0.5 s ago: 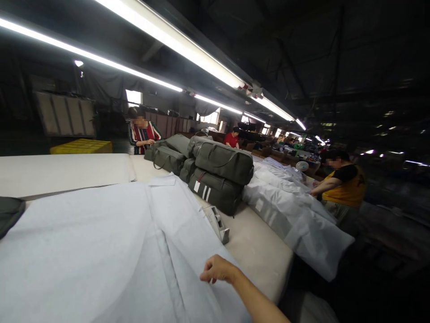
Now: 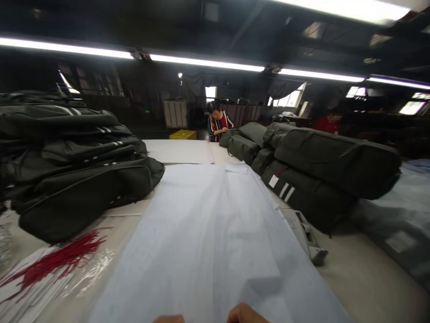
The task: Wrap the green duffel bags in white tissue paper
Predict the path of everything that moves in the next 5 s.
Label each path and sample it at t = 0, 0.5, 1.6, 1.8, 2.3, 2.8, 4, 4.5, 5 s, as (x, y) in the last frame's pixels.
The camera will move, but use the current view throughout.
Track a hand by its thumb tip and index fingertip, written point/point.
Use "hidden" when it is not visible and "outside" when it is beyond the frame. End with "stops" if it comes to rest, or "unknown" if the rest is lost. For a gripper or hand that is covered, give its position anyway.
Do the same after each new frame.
white tissue paper sheet: (205, 247) (197, 218) (193, 212) (193, 212) (197, 210) (197, 211) (208, 211) stops
right hand: outside (232, 213)/(234, 205) (217, 192)/(220, 189) (215, 195)/(219, 191) (229, 188)/(230, 189) (218, 198)/(220, 194) (247, 192)/(249, 195) (241, 199)/(244, 199) (256, 194)/(258, 197)

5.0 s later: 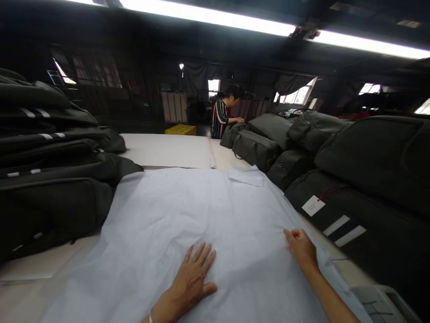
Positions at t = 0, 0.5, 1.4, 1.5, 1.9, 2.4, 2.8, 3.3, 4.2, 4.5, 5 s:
white tissue paper sheet: (202, 247) (201, 237) (197, 234) (197, 233) (197, 232) (198, 231) (197, 230) (195, 227) (195, 226) (196, 226) (195, 232)
left hand: (211, 290)/(216, 254) (183, 260)/(189, 240) (193, 245)/(191, 238) (197, 248)/(196, 235) (198, 250)/(203, 223) (198, 263)/(201, 230) (201, 273)/(201, 234) (203, 266)/(200, 232) (200, 276)/(199, 234) (202, 276)/(199, 234) (189, 249)/(195, 233)
right hand: (287, 231)/(290, 237) (217, 241)/(212, 225) (206, 243)/(210, 228) (205, 246)/(210, 231) (204, 255)/(210, 239) (202, 255)/(211, 239) (204, 251)/(213, 235) (199, 233)/(203, 218) (197, 222)/(201, 208) (200, 218)/(203, 207) (214, 211)/(216, 202)

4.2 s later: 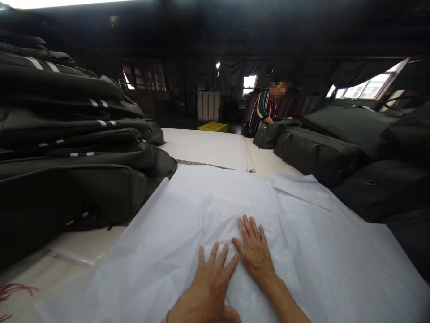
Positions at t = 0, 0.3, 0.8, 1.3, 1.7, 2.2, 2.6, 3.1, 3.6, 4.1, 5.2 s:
white tissue paper sheet: (232, 244) (233, 245) (231, 254) (230, 255) (229, 250) (231, 248) (231, 249) (231, 251) (231, 251) (232, 252) (226, 252)
left hand: outside/(237, 256) outside/(237, 257) (224, 277)/(232, 254) (222, 266)/(229, 247) (227, 276)/(238, 261) (233, 279)/(241, 261) (234, 278)/(242, 261) (248, 273)/(242, 268) (239, 261)/(242, 254) (244, 267)/(245, 242) (247, 264)/(245, 243)
right hand: (234, 239)/(239, 221) (239, 236)/(242, 220) (260, 232)/(261, 218) (260, 232)/(261, 217) (257, 232)/(256, 216) (254, 232)/(253, 217) (251, 232)/(250, 217) (247, 235)/(243, 222) stops

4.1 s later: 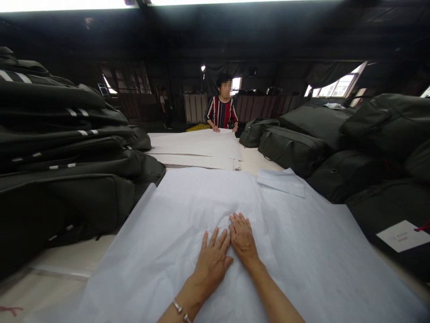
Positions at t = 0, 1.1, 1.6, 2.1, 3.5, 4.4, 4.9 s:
piece of clear tape: hidden hidden hidden hidden (226, 192) (231, 204) (237, 204)
left hand: (230, 256)/(230, 234) (232, 252)/(231, 235) (228, 251)/(229, 233) (235, 260)/(232, 236) (238, 258)/(233, 235) (240, 260)/(233, 235) (237, 257)/(232, 235)

